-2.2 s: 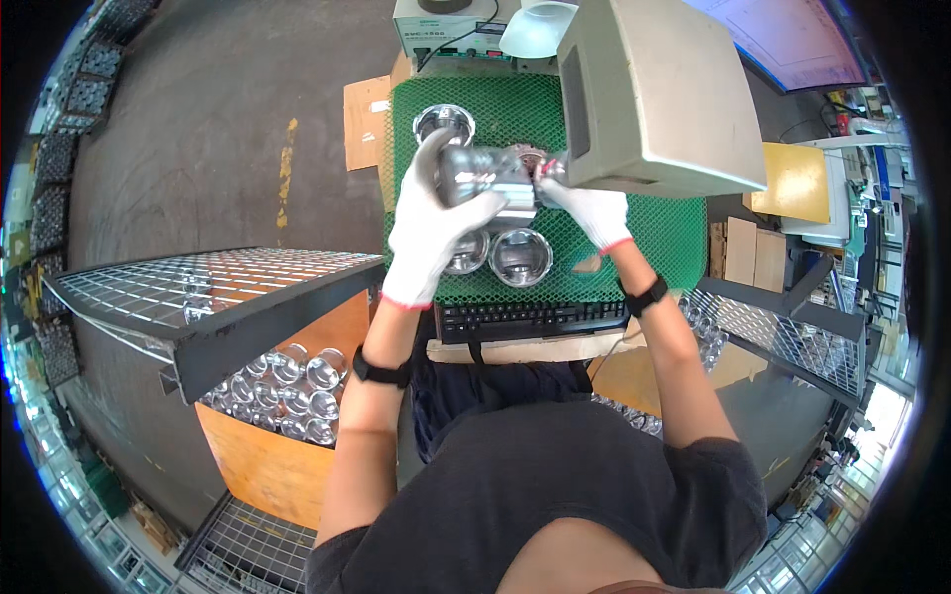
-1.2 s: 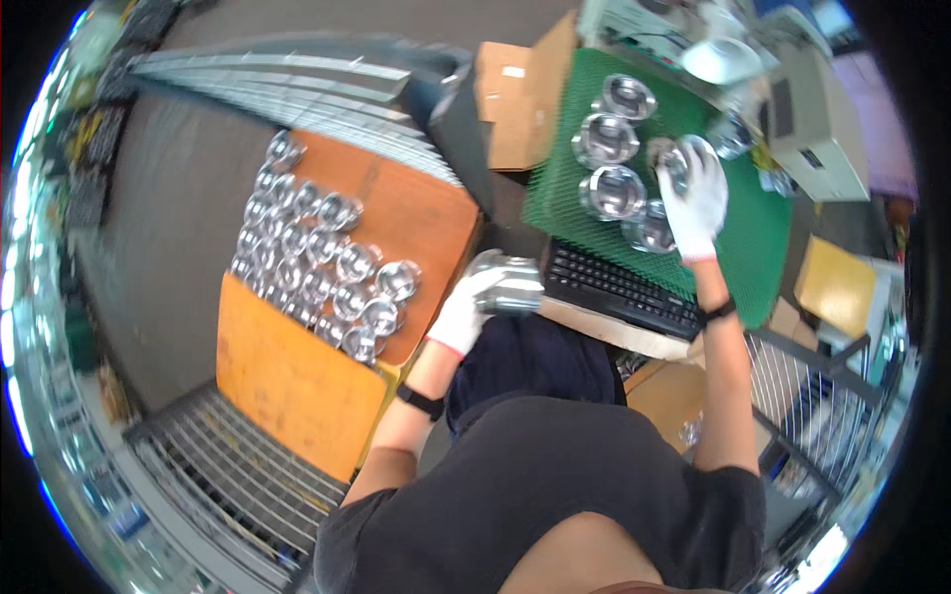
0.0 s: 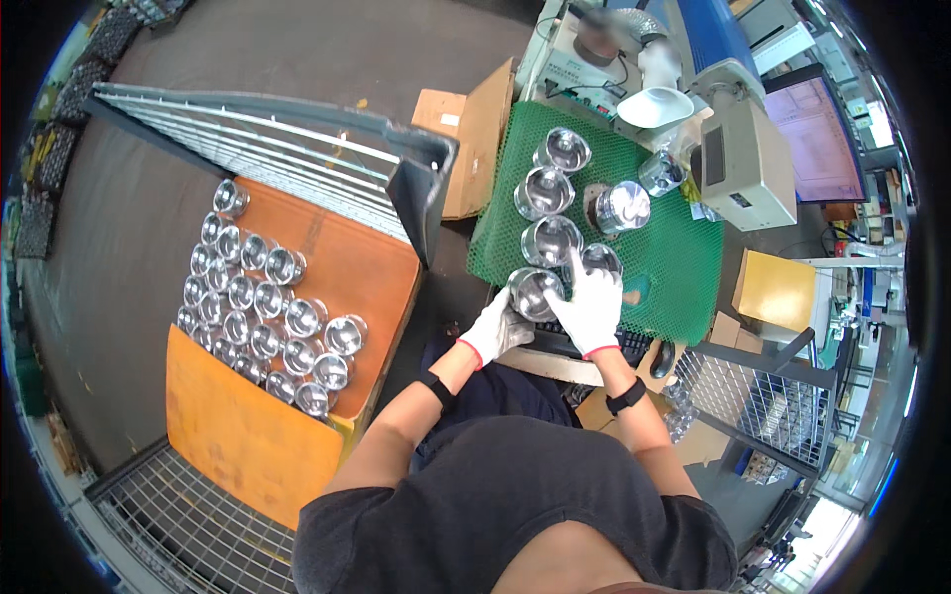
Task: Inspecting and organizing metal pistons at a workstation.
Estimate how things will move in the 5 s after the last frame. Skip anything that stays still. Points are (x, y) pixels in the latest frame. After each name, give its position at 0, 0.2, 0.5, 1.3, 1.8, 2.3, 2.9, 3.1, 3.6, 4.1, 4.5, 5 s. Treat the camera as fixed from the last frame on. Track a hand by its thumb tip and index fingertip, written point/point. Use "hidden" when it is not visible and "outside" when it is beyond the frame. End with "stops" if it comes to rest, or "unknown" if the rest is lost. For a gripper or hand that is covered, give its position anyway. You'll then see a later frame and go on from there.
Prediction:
shiny metal piston: (535, 294) (534, 290) (526, 291) (622, 395) (581, 386) (415, 331) (367, 299) stops
bunch of shiny metal pistons: (572, 254) (572, 254) (564, 260) (640, 361) (573, 344) (403, 299) (357, 276) (348, 276) (343, 290) stops
shiny metal piston: (599, 264) (599, 264) (596, 267) (670, 354) (606, 319) (421, 264) (371, 249) (362, 245) (291, 207) (255, 203) stops
pair of shiny metal pistons: (553, 172) (553, 172) (553, 172) (548, 175) (425, 373) (325, 513) (334, 476) (333, 464) (334, 455) (318, 424) (302, 291) (314, 222)
left hand: (507, 284)/(532, 297) (506, 283)/(528, 299) (502, 285)/(524, 299) (547, 174)/(557, 170) (433, 372)/(426, 356) (326, 517)/(310, 508) (336, 484)/(320, 480) (334, 472)/(319, 468) (333, 459)/(321, 456) (313, 426)/(300, 414) (292, 296)/(284, 277) (305, 220)/(304, 217)
right hand: (553, 289)/(578, 250) (547, 287)/(568, 246) (548, 281)/(554, 249) (621, 379)/(636, 358) (579, 358)/(563, 343) (405, 304)/(394, 299) (361, 282)/(348, 276) (352, 275)/(333, 262) (290, 223)/(264, 214) (259, 222)/(239, 209) (285, 249)/(251, 218) (408, 151)/(405, 81)

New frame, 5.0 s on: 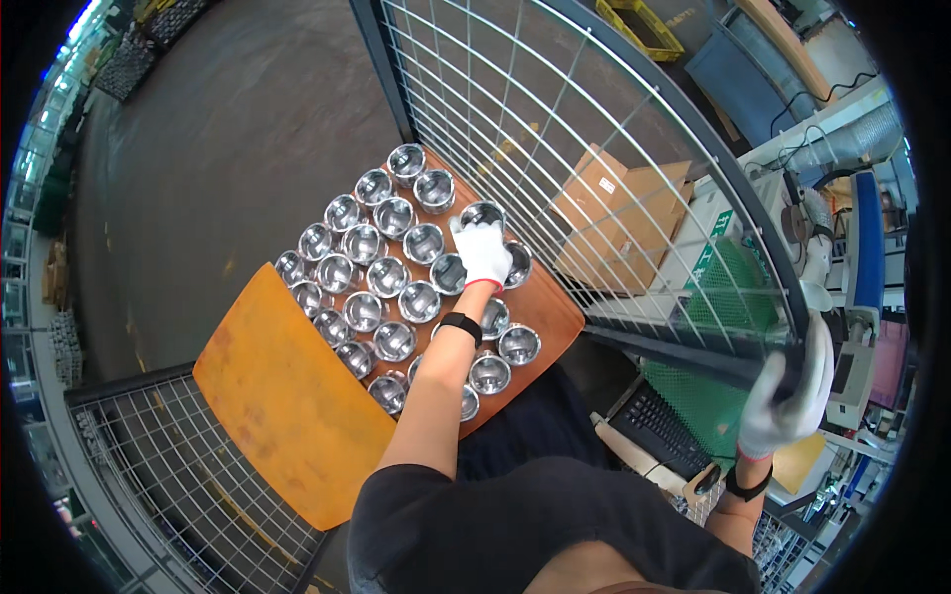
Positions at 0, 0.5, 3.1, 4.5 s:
pair of shiny metal pistons: (496, 244) (479, 237) outside hidden
left hand: (498, 242)/(496, 237) (483, 227)/(478, 222) unknown
right hand: (786, 350)/(819, 318) (784, 390)/(811, 345) unknown

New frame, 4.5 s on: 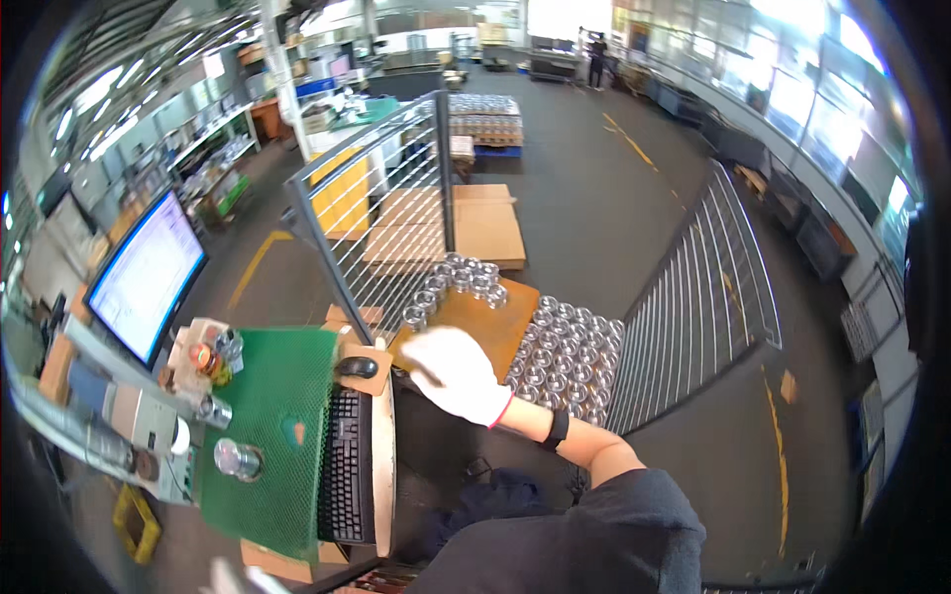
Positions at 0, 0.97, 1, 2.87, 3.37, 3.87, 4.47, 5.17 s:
bunch of three metal pistons: (484, 285) (484, 285) (484, 285) (492, 268) (494, 330) (484, 327) (281, 382) (249, 383)
left hand: (253, 571)/(227, 570) (337, 515)/(314, 492) (331, 503)/(301, 476) unknown
right hand: (423, 378)/(415, 355) (522, 473)/(525, 470) (522, 469)/(526, 465) (492, 297)/(497, 301) (495, 361)/(504, 359) (510, 356)/(507, 337) (299, 373)/(283, 373) (369, 372)/(357, 369)

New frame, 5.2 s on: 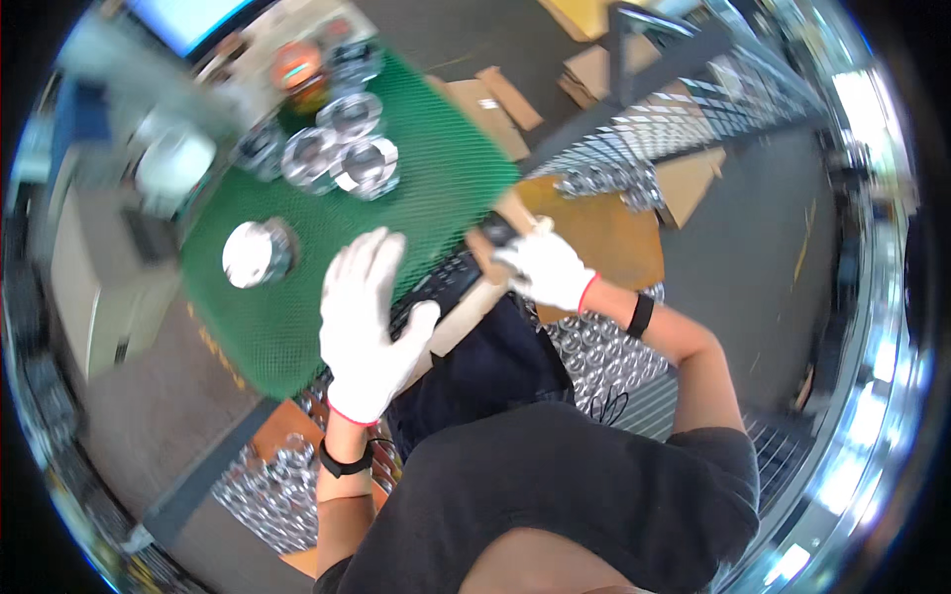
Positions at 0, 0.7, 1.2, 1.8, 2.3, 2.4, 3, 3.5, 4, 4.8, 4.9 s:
bunch of three metal pistons: (650, 192) (650, 192) (643, 194) (637, 204) (599, 270) (587, 301) (605, 311) (462, 161) (429, 159) hidden hidden
left hand: (426, 304)/(395, 241) (724, 47)/outside (678, 19)/outside (647, 10)/outside (611, 26)/outside (601, 45)/outside (435, 372)/(395, 337) (348, 466)/(316, 456) (336, 393)/(295, 368) outside outside
right hand: (514, 279)/(503, 258) (628, 235)/(639, 223) (630, 195)/(626, 183) (632, 201)/(634, 193) (589, 264)/(600, 259) (580, 294)/(592, 285) (601, 329)/(597, 304) (461, 173)/(448, 147) (443, 193)/(432, 151) (595, 209)/(596, 200) (592, 192)/(593, 186)

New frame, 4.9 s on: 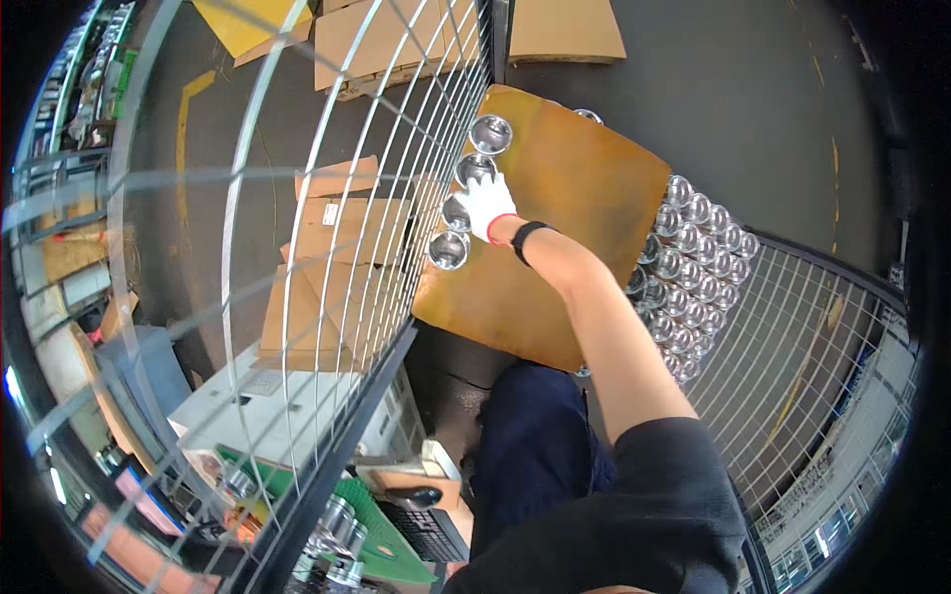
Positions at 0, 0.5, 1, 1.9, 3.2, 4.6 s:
bunch of three metal pistons: (475, 174) (488, 180) (499, 160) (628, 402) (379, 561) (358, 562)
left hand: outside (149, 561)/(133, 562) (149, 566)/(132, 563) outside outside (369, 591)/(350, 586)
right hand: (469, 216)/(463, 201) (483, 196)/(472, 177) (494, 160)/(491, 153) (635, 410)/(630, 377) (393, 555)/(377, 565) (390, 582)/(393, 571)

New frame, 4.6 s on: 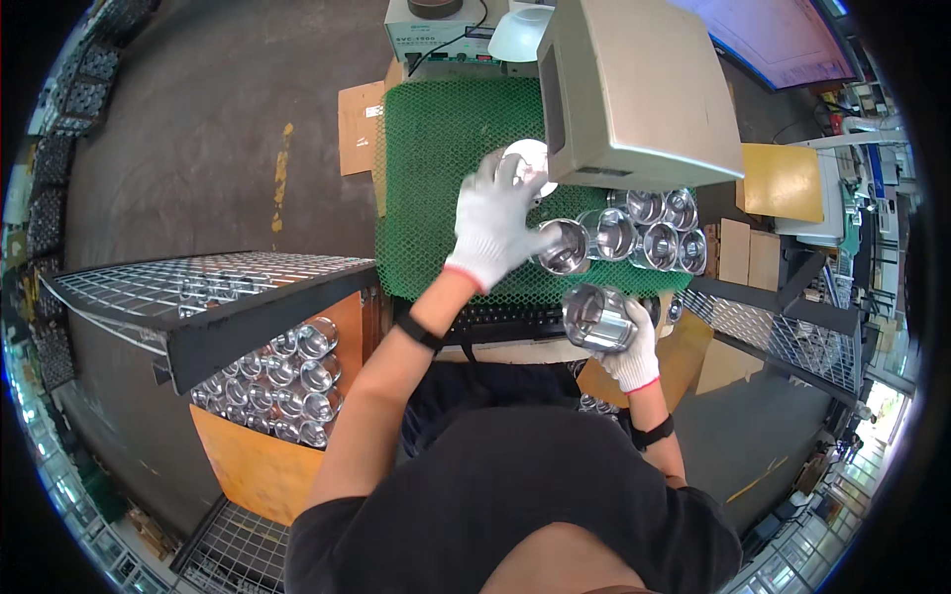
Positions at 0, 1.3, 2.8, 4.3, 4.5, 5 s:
shiny metal piston: (526, 168) (384, 380) (463, 355) (428, 134) stops
shiny metal piston: (599, 318) (514, 165) (522, 173) stops
shiny metal piston: (562, 247) (562, 247) (562, 247) (562, 247) (557, 243) (396, 397)
left hand: (552, 231)/(540, 187) (376, 377)/(359, 353) (412, 338)/(428, 314) (414, 319)/(408, 297) (432, 332)/(426, 306) (362, 366)/(383, 342)
right hand: (628, 299)/(606, 290) (503, 176)/(505, 137) (472, 332)/(435, 339) (529, 305)/(536, 295) (557, 263)/(559, 250) (418, 421)/(407, 396)

